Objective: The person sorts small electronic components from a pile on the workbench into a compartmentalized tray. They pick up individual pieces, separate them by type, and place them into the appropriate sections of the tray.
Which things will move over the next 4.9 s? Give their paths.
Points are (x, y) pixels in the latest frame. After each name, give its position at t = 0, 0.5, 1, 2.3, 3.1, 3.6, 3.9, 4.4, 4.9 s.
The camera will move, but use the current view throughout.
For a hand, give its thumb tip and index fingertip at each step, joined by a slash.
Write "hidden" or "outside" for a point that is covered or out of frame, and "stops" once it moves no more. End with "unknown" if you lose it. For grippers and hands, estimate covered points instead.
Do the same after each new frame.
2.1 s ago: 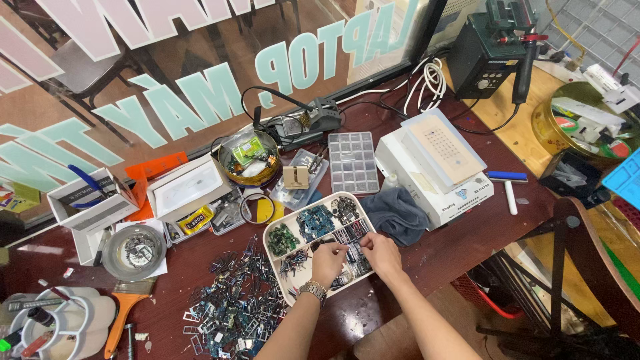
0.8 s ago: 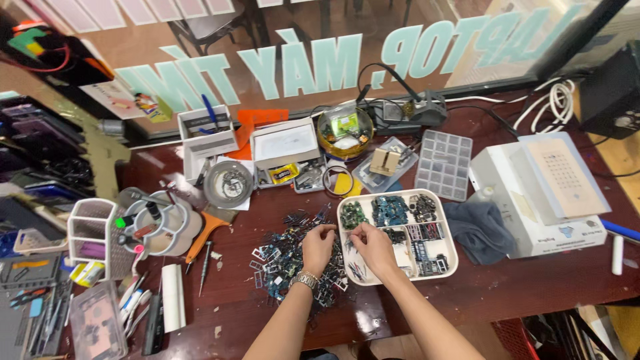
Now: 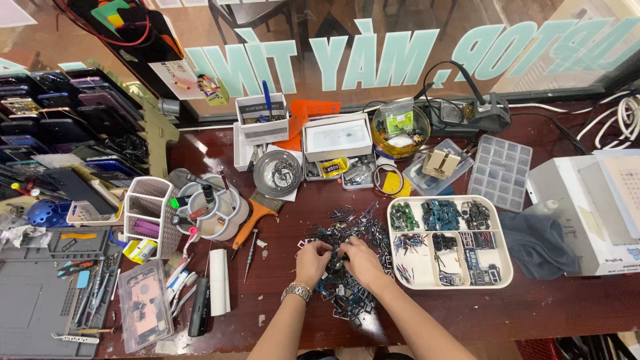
small green circuit board: (337, 258) (354, 237) (399, 218) hidden hidden hidden hidden hidden hidden
silver SIM card tray: hidden hidden hidden hidden (334, 238) (333, 244) (326, 245) (337, 235) (378, 226)
dark SIM card tray: hidden hidden hidden hidden hidden hidden (308, 240) (332, 235) (372, 229)
left hand: (330, 252)/(330, 248) (347, 228)/(351, 227) (393, 228)/(394, 216) (320, 251)/(315, 244) (301, 239)/(301, 237) (298, 249)/(293, 241) (306, 240)/(304, 238) (332, 228)/(335, 226) (371, 228)/(371, 224)
right hand: (349, 264)/(344, 256) (366, 235)/(360, 232) (412, 222)/(413, 218) (355, 244)/(353, 241) (335, 240)/(335, 240) (332, 245)/(332, 245) (328, 247)/(328, 248) (340, 237)/(339, 236) (375, 234)/(375, 226)

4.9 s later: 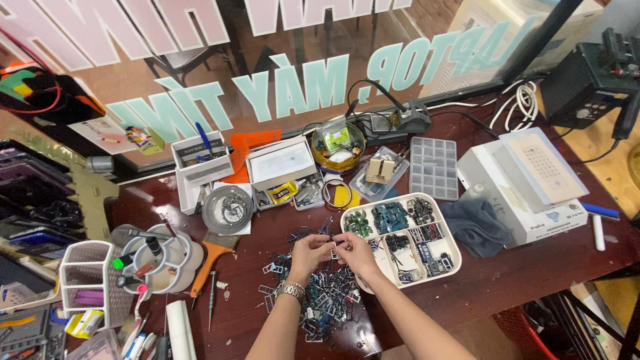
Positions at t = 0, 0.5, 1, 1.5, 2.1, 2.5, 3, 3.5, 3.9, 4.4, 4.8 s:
silver SIM card tray: (337, 241) (376, 228) (433, 236) (435, 244) hidden hidden hidden hidden hidden hidden hidden
dark SIM card tray: (331, 245) (371, 233) (418, 233) (426, 248) hidden hidden hidden hidden hidden hidden hidden
light blue SIM card tray: hidden hidden hidden hidden hidden hidden hidden (272, 269) (273, 269) (283, 265) (311, 252)
left hand: (330, 245)/(329, 240) (370, 232)/(369, 232) (416, 235)/(416, 233) (422, 247)/(423, 245) (421, 250)/(424, 243) (399, 238)/(401, 232) (296, 258)/(296, 254) (266, 277)/(266, 266) (270, 273)/(270, 270) (279, 270)/(280, 266) (307, 259)/(307, 254)
right hand: (336, 249)/(335, 241) (378, 226)/(375, 224) (438, 238)/(441, 238) (435, 243)/(438, 243) (431, 251)/(435, 248) (406, 234)/(410, 236) (321, 263)/(321, 258) (279, 277)/(279, 265) (277, 274)/(279, 264) (288, 255)/(285, 259) (318, 256)/(316, 246)

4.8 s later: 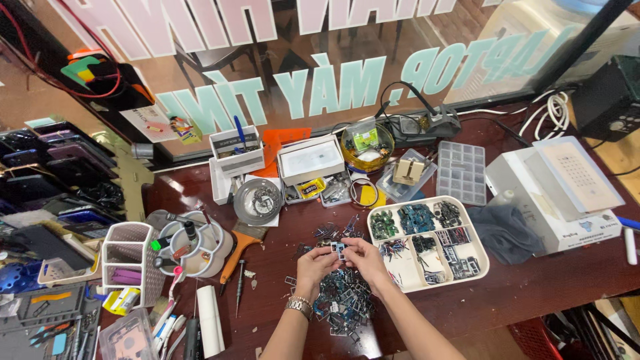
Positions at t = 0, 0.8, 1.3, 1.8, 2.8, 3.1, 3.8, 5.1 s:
light blue SIM card tray: (338, 249) (389, 248) (452, 243) (453, 250) hidden hidden hidden hidden
small blue circuit board: hidden hidden hidden hidden hidden hidden (341, 256) (419, 207)
left hand: (334, 255)/(334, 250) (379, 249)/(383, 253) (442, 252)/(441, 254) (442, 253)/(443, 252) (379, 249)/(384, 243) (341, 260)/(337, 255) (337, 257)/(338, 257) (422, 223)/(421, 208)
right hand: (346, 252)/(343, 243) (391, 246)/(391, 247) (454, 245)/(455, 241) (460, 250)/(460, 247) (389, 249)/(388, 244) (363, 264)/(361, 256) (345, 261)/(343, 257) (430, 207)/(429, 201)

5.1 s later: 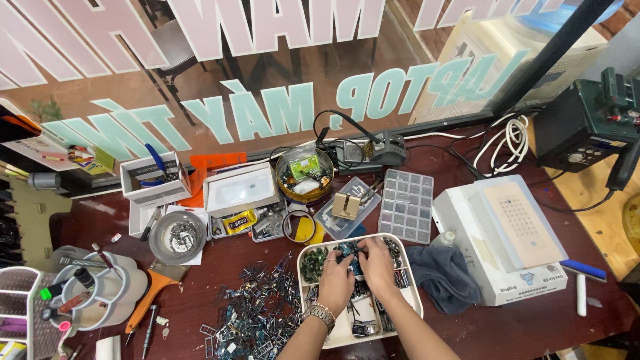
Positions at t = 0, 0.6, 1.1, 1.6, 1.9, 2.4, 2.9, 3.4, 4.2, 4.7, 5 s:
blue circuit board with silver shield: hidden hidden hidden hidden hidden hidden hidden (260, 323) (276, 319) (284, 305) (320, 292)
small teal circuit board: hidden hidden hidden hidden hidden hidden hidden hidden (258, 326) (278, 314) (314, 301)
left hand: (350, 274)/(352, 256) (344, 278)/(342, 257) (256, 298)/(257, 291) (241, 358)/(238, 325) (236, 340)/(234, 333) (235, 354)/(237, 346) (247, 354)/(245, 345) (255, 327)/(258, 324) (254, 330)/(254, 324) (273, 309)/(276, 308) (312, 297)/(312, 295)
right hand: (362, 255)/(361, 247) (352, 260)/(353, 253) (292, 298)/(292, 290) outside/(261, 337) (260, 344)/(260, 326) (262, 336)/(258, 325) (269, 341)/(263, 328) (263, 326)/(262, 317) (276, 318)/(277, 315) (282, 315)/(281, 306) (318, 301)/(317, 290)

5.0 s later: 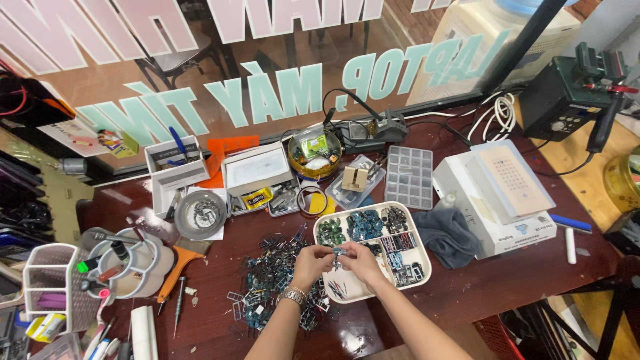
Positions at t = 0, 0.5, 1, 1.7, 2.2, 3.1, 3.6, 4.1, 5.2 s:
blue circuit board with silver shield: (340, 251) (383, 217) (375, 212) hidden hidden hidden hidden hidden hidden
small teal circuit board: (335, 259) (351, 217) (355, 216) hidden hidden hidden hidden hidden hidden
black SIM card tray: hidden hidden hidden hidden hidden (284, 268) (290, 258) (291, 256) (386, 250)
dark metal SIM card tray: hidden hidden hidden hidden hidden hidden (266, 261) (286, 252) (379, 243)
left hand: (333, 255)/(332, 254) (347, 219)/(345, 216) (353, 217)/(353, 213) (340, 230)/(340, 226) (266, 271)/(265, 268) (273, 276)/(269, 271) (263, 259)/(265, 258) (282, 255)/(285, 247) (373, 246)/(374, 242)
right hand: (339, 258)/(337, 250) (382, 221)/(386, 215) (379, 216)/(378, 208) (354, 230)/(354, 227) (308, 261)/(307, 256) (284, 275)/(282, 264) (292, 261)/(295, 262) (294, 259)/(296, 255) (386, 256)/(387, 253)

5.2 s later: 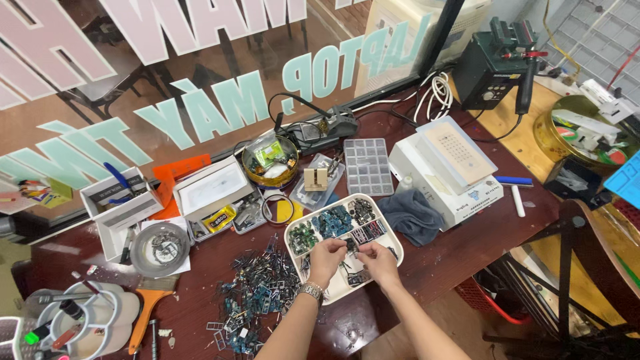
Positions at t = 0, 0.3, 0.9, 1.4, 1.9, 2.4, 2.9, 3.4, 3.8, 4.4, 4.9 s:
black SIM card tray: (357, 250) (393, 244) (385, 239) (396, 239) hidden hidden hidden hidden hidden hidden hidden
dark metal SIM card tray: (349, 245) (368, 250) hidden hidden hidden hidden hidden hidden hidden hidden hidden
left hand: (344, 249)/(344, 245) (365, 253)/(368, 251) (375, 256)/(368, 252) (390, 257)/(387, 248) (380, 250)/(379, 248) (380, 254)/(372, 254) (364, 249)/(364, 245) (315, 261)/(314, 255) (240, 302)/(236, 297) (237, 298)/(235, 296) (237, 297)/(235, 292)
right hand: (358, 256)/(359, 252) (387, 248)/(391, 243) (390, 241)/(390, 237) (399, 242)/(398, 233) (395, 243)/(393, 238) (384, 249)/(385, 245) (377, 248)/(382, 245) (323, 262)/(326, 261) (274, 296)/(273, 290) (263, 297)/(261, 294) (249, 291)/(252, 285)

